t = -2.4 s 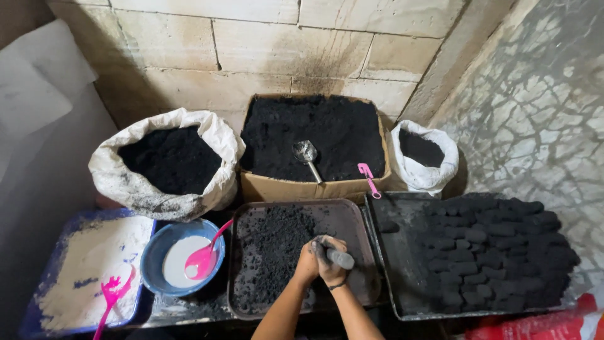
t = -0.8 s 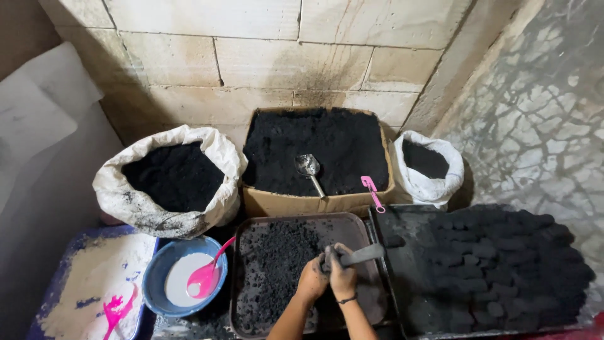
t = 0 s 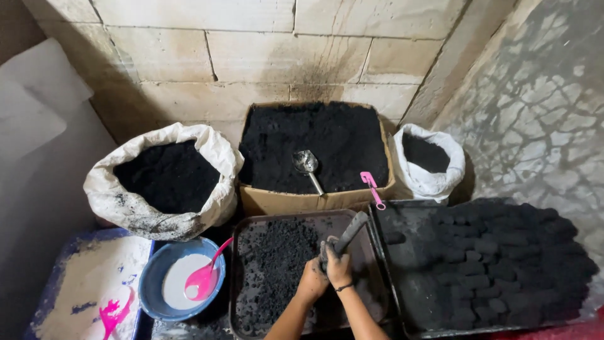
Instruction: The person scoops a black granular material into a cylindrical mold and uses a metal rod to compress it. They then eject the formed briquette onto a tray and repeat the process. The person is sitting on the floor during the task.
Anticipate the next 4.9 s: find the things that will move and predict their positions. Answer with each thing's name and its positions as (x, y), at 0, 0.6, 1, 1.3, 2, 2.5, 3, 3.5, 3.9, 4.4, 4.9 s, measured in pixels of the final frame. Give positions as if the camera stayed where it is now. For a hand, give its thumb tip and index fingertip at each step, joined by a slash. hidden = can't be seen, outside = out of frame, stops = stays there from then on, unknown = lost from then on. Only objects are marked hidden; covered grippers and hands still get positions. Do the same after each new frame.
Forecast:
gray metal rod: (343, 241) (338, 252) (339, 248) (354, 240) (372, 252) (362, 256) (356, 258) (356, 255) (361, 252) (369, 275) (344, 266)
left hand: (330, 265)/(331, 269) (329, 260)/(324, 270) (331, 263)/(324, 269) (332, 264)/(334, 266) (341, 267)/(333, 255) (331, 267)/(335, 264) (333, 265)/(330, 254) (331, 260)/(329, 259) (336, 270)/(333, 259) (333, 274)/(328, 261) (329, 257)/(335, 260)
right hand: (328, 243)/(329, 245) (322, 248)/(324, 253) (325, 245)/(327, 243) (338, 239)/(339, 236) (347, 243)/(349, 258) (342, 251)/(344, 258) (331, 251)/(337, 261) (330, 249)/(337, 259) (341, 244)/(343, 247) (347, 258)/(353, 269) (327, 258)/(328, 258)

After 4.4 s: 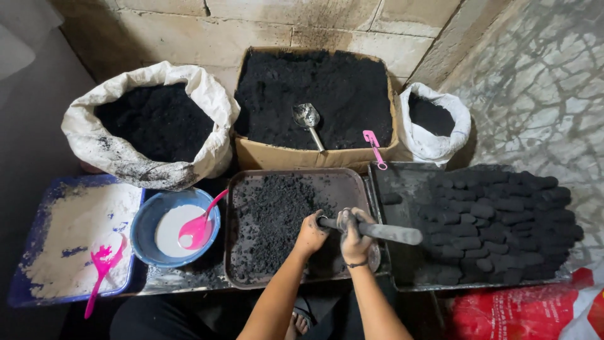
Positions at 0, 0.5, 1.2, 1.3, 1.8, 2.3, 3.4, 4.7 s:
gray metal rod: (366, 229) (342, 219) (342, 215) (344, 216) (361, 211) (351, 220) (333, 206) (345, 199)
left hand: (328, 227)/(323, 214) (325, 211)/(331, 214) (325, 210)/(326, 218) (325, 215)/(323, 218) (325, 225)/(324, 211) (330, 223)/(327, 214) (327, 217)/(325, 224) (332, 222)/(330, 216)
right hand: (345, 211)/(350, 222) (325, 211)/(325, 211) (324, 206)/(325, 213) (326, 209)/(329, 213) (340, 204)/(341, 203) (325, 207)/(333, 218) (314, 200)/(322, 215) (327, 195)/(328, 205)

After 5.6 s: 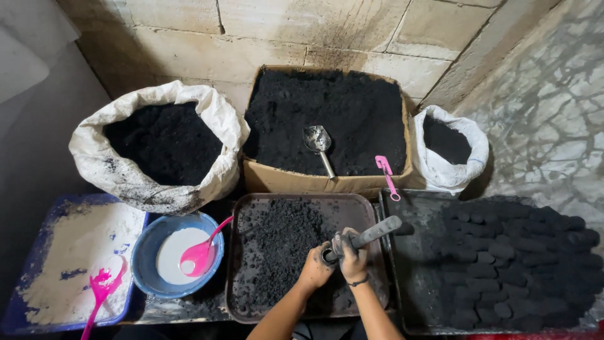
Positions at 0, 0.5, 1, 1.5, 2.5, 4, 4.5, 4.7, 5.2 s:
gray metal rod: (361, 240) (364, 243) (381, 246) (368, 251) (368, 247) (351, 250) (357, 249) (345, 247) (341, 256)
left hand: (334, 257)/(337, 258) (337, 260)/(336, 253) (336, 260)/(333, 245) (338, 261)/(337, 250) (334, 260)/(331, 247) (335, 245)/(339, 252) (337, 259)/(334, 249) (335, 257)/(335, 257) (331, 252)/(332, 260)
right hand: (338, 235)/(347, 248) (348, 236)/(352, 249) (361, 235)/(364, 241) (344, 239)/(347, 255) (346, 232)/(351, 240) (332, 239)/(335, 252) (341, 236)/(344, 249) (326, 238)/(332, 254) (320, 245)/(327, 261)

